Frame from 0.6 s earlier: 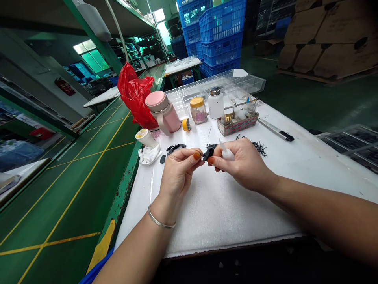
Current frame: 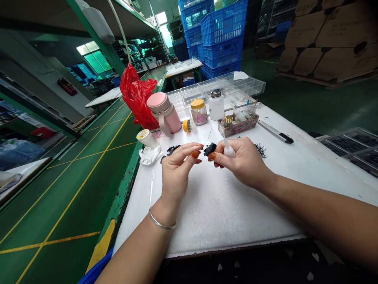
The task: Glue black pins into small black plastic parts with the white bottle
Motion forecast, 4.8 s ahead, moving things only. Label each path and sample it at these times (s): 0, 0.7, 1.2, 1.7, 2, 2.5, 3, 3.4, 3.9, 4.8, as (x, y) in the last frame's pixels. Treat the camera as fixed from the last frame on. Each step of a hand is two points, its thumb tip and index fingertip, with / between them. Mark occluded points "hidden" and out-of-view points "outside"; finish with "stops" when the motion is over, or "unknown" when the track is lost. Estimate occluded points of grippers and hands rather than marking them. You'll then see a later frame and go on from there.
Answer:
white glue bottle: (229, 150) (229, 149) (229, 145) (230, 145) (226, 147) (222, 152) (226, 144) (230, 157) (224, 151) (222, 154)
small black plastic part: (210, 149) (210, 150) (210, 148) (210, 147) (207, 150) (208, 154) (208, 148) (210, 145) (206, 153) (204, 154)
crumpled white tissue: (149, 156) (149, 156) (153, 154) (190, 151) (201, 155) (202, 153) (197, 152) (151, 145) (142, 160) (142, 160)
left hand: (198, 152)/(201, 148) (202, 156)/(207, 152) (151, 158)/(149, 153) (186, 147)/(186, 148) (200, 155)/(204, 149) (197, 156)/(204, 153) (192, 152)/(192, 140) (142, 146)/(147, 135) (197, 151)/(199, 150) (204, 161)/(200, 148)
right hand: (210, 155)/(217, 165) (209, 157)/(217, 166) (209, 154)/(219, 162) (207, 154)/(215, 163) (205, 156)/(214, 165) (205, 160)/(215, 169) (207, 155)/(212, 162) (212, 153)/(216, 155) (206, 159)/(213, 165) (201, 162)/(212, 169)

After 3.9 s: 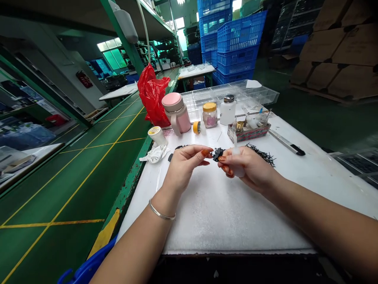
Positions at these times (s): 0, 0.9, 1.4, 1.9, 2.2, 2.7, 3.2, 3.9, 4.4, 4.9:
white glue bottle: (236, 154) (234, 157) (233, 158) (232, 157) (232, 155) (234, 150) (233, 154) (234, 167) (235, 154) (236, 153)
small black plastic part: (218, 154) (215, 155) (214, 157) (214, 157) (213, 157) (214, 157) (213, 156) (215, 156) (208, 152) (212, 154)
left hand: (210, 151)/(210, 151) (215, 162)/(211, 149) (216, 163)/(211, 150) (219, 165)/(213, 153) (216, 163)/(213, 153) (216, 163)/(211, 151) (216, 163)/(211, 151) (217, 163)/(213, 149) (212, 158)/(207, 151) (214, 160)/(211, 152)
right hand: (217, 160)/(223, 167) (213, 162)/(222, 171) (214, 162)/(221, 171) (214, 163)/(222, 171) (212, 162)/(221, 171) (217, 152)/(217, 165) (213, 163)/(218, 169) (216, 166)/(223, 170) (216, 157)/(221, 162) (215, 160)/(217, 161)

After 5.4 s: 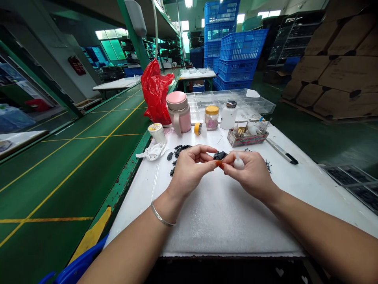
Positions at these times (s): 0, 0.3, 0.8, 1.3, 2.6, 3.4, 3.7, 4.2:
white glue bottle: (239, 163) (242, 160) (242, 165) (242, 166) (240, 159) (249, 119) (215, 112) (280, 110)
small black plastic part: (219, 156) (218, 157) (217, 160) (218, 160) (218, 162) (203, 147) (199, 144) (206, 149)
left hand: (224, 163)/(218, 153) (224, 165)/(221, 147) (224, 163)/(219, 163) (225, 164)/(216, 164) (225, 166)/(218, 167) (208, 149)/(207, 150) (203, 146)/(204, 147) (210, 150)/(210, 150)
right hand: (221, 164)/(225, 171) (223, 163)/(225, 169) (223, 166)/(226, 171) (222, 165)/(226, 171) (222, 168)/(226, 173) (236, 121)/(234, 122) (209, 117)/(206, 116) (263, 112)/(266, 111)

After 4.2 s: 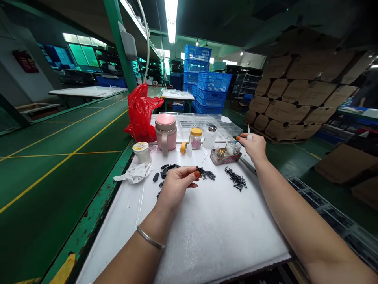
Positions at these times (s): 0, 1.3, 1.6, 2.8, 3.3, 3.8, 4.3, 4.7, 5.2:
white glue bottle: (249, 136) (262, 147) (286, 134) (228, 166) (226, 174) (225, 182) (228, 177) stops
small black plastic part: (199, 170) (202, 173) (202, 172) (205, 173) (209, 175) stops
thin metal pick tool: hidden (220, 158) (245, 137) hidden hidden hidden hidden hidden hidden
left hand: (203, 172)/(202, 171) (206, 175)/(202, 173) (206, 174)/(201, 172) (206, 174)/(204, 172) (210, 178)/(208, 176) (213, 181)/(211, 178) (211, 178)/(209, 177) stops
right hand: (238, 137)/(239, 137) (235, 142)/(236, 141) (260, 126)/(260, 127) (211, 173)/(209, 174) (208, 181)/(212, 184) (215, 182)/(216, 186) (211, 178)/(211, 184) stops

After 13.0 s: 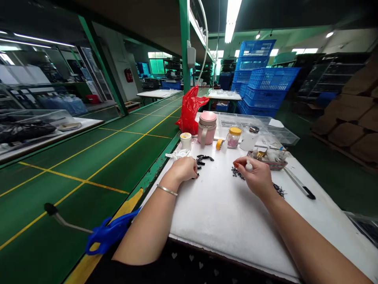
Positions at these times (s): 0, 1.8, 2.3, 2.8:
white glue bottle: (249, 166) (238, 168) (249, 163) (258, 157)
small black plastic part: hidden (217, 164) (225, 182) (235, 204)
right hand: (236, 163)/(236, 165) (234, 171)/(234, 169) (238, 166)/(241, 159) (255, 156)/(256, 148)

